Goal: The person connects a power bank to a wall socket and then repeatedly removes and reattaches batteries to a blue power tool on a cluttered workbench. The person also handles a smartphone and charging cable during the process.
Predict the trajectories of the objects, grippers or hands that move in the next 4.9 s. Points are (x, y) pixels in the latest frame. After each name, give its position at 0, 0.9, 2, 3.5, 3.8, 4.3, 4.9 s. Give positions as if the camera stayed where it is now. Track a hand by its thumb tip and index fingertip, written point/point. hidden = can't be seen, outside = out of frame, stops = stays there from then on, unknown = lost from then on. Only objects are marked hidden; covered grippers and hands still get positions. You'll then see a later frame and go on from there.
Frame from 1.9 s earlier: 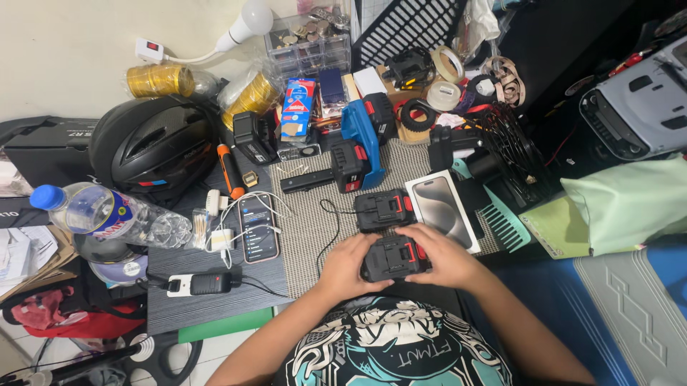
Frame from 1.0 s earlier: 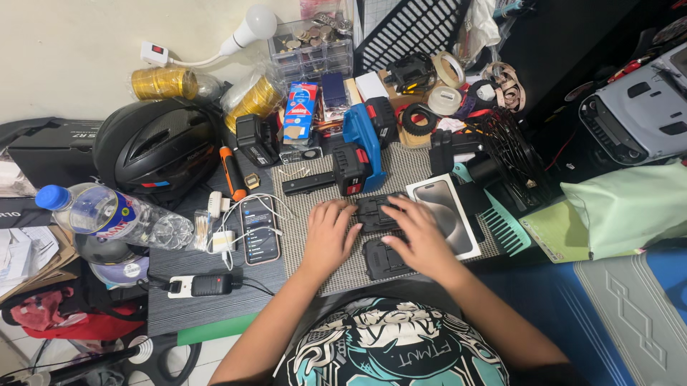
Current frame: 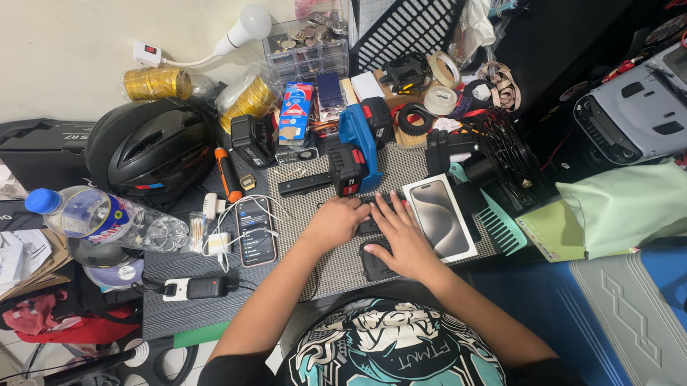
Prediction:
black and red battery pack: (379, 262) (380, 251) (385, 251) (381, 254) (384, 254) (394, 259) (394, 259)
thin black charging cable: (321, 206) (321, 224) (331, 229) (331, 230) (334, 231) (339, 249) (335, 258)
left hand: (362, 218)/(366, 210) (351, 251)/(352, 243) (372, 259)/(371, 252) (371, 259)/(370, 253) (373, 260)/(371, 253) (367, 251)/(361, 237) (336, 208)/(344, 200)
right hand: (366, 249)/(372, 206) (383, 256)/(382, 223) (379, 279)/(375, 231) (377, 279)/(373, 232) (378, 278)/(374, 232) (391, 236)/(393, 201) (395, 230)/(374, 187)

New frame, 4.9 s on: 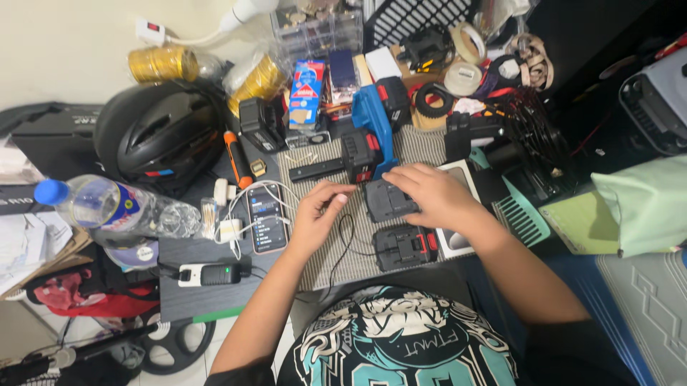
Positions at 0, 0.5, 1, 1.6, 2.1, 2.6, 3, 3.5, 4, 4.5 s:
black and red battery pack: (391, 198) (360, 210) (361, 172) (320, 100) (346, 106) (348, 109) (349, 115) (332, 112) stops
left hand: (345, 197)/(353, 189) (336, 188)/(364, 158) (373, 224)/(351, 143) (344, 128)/(320, 82) (363, 126)/(351, 88) (363, 133)/(353, 99) (356, 118)/(354, 105) (384, 128)/(359, 82) stops
right hand: (406, 219)/(385, 175) (397, 207)/(361, 198) (378, 211)/(379, 147) (377, 161)/(394, 107) (376, 161)/(385, 120) (376, 161)/(384, 120) (376, 161)/(383, 121) (388, 103)/(410, 71) (377, 98)/(391, 83) (405, 69)/(416, 50)

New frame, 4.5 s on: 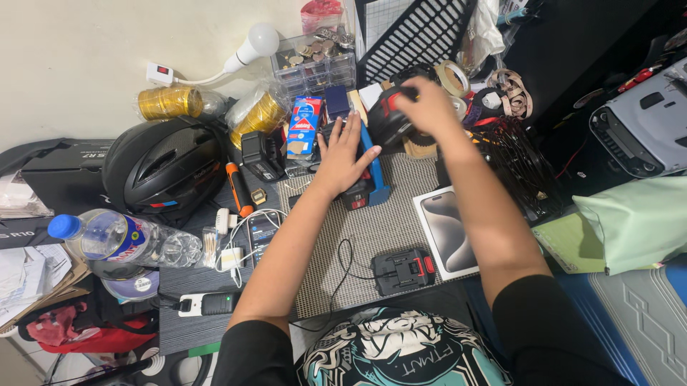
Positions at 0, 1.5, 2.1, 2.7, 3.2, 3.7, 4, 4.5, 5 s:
black and red battery pack: (404, 270) (404, 270) (404, 270) (389, 272) (392, 277) (393, 280) (393, 279) (392, 272) (395, 267)
black and red battery pack: (391, 116) (385, 223) stops
thin black charging cable: (346, 264) (346, 264) (346, 264) (337, 249) (338, 250) (337, 251) (338, 250) (335, 246) (322, 227)
left hand: (378, 151)/(355, 114) (383, 250)/(375, 206) (385, 252)/(376, 206) (378, 285)/(362, 265) (380, 285)/(371, 267) (380, 284)/(378, 274) (377, 284)/(374, 277) (373, 281)/(362, 276) (355, 233)/(354, 226)
right hand: (396, 98)/(405, 82) (392, 233)/(403, 195) (388, 242)/(403, 198) (384, 304)/(375, 254) (388, 301)/(374, 257) (385, 302)/(374, 254) (386, 302)/(375, 253) (387, 300)/(376, 252) (395, 234)/(395, 205)

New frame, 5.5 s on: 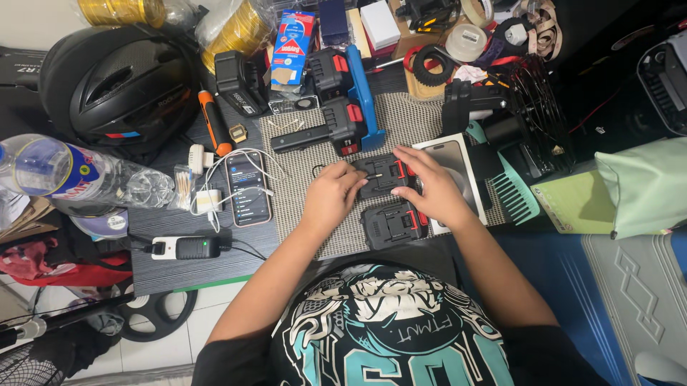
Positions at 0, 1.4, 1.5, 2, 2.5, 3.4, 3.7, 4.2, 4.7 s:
black and red battery pack: (394, 225) (394, 225) (394, 225) (395, 225) (407, 221) (432, 78) (399, 96) (391, 98) (385, 98)
thin black charging cable: (319, 172) (321, 169) (321, 169) (321, 172) (325, 219) stops
left hand: (364, 182)/(363, 175) (367, 182)/(365, 178) (368, 182)/(366, 177) (339, 195)/(361, 171) (403, 260)/(399, 175) (372, 143)/(361, 73) stops
right hand: (392, 194)/(394, 151) (392, 193)/(394, 152) (391, 194)/(393, 152) (406, 256)/(396, 200) (407, 252)/(403, 185) (446, 70)/(454, 39) (408, 91)/(416, 61) (390, 96)/(405, 67) (382, 108)/(399, 77)

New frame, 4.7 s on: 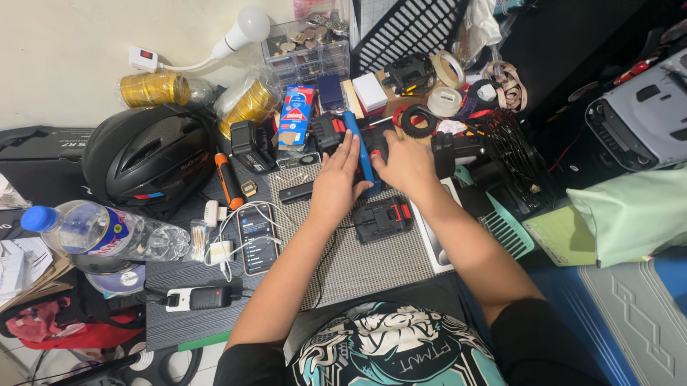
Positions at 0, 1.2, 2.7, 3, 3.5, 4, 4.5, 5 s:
black and red battery pack: (381, 218) (378, 244) (377, 246) (381, 246) (393, 234) (382, 221) (384, 165) (415, 88)
thin black charging cable: (324, 257) (322, 228) (319, 224) (319, 223) (325, 225) (310, 279) stops
left hand: (370, 187)/(355, 132) (368, 249)/(358, 239) (314, 228)/(321, 219) (323, 226)/(323, 214) (335, 227)/(329, 219) (385, 254)/(365, 191) (384, 196)/(361, 138) (384, 175)/(343, 100)
right hand: (374, 156)/(388, 131) (381, 264)/(368, 226) (385, 270)/(370, 225) (385, 271)/(376, 224) (396, 262)/(394, 208) (388, 254)/(381, 177) (423, 152)/(404, 115) (436, 83)/(436, 57)

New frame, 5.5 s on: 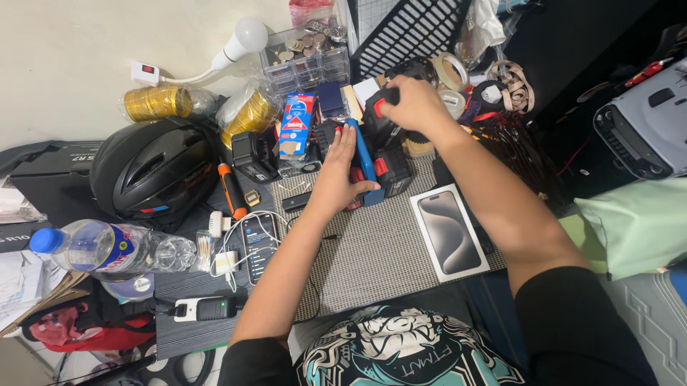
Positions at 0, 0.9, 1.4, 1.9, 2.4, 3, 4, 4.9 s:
black and red battery pack: (382, 115) (372, 117) (368, 118) (375, 121) (380, 118) stops
black charger adapter: (216, 308) (216, 308) (216, 308) (216, 308) (216, 308) (220, 293) (316, 218) (300, 237)
thin black charging cable: (317, 289) (317, 289) (317, 289) (317, 289) (317, 289) (317, 289) (359, 264) (318, 231)
left hand: (376, 193)/(350, 127) (376, 190)/(348, 125) (377, 189)/(350, 125) (372, 192)/(340, 119) (174, 294)/(159, 277) (226, 308)/(205, 295) (234, 263)/(218, 259) (238, 268)/(197, 257)
right hand: (382, 107)/(391, 84) (370, 114)/(383, 89) (361, 115)/(375, 94) (364, 116)/(378, 74) (260, 257)/(249, 242) (228, 306)/(218, 279) (316, 226)/(317, 197) (277, 281)/(258, 264)

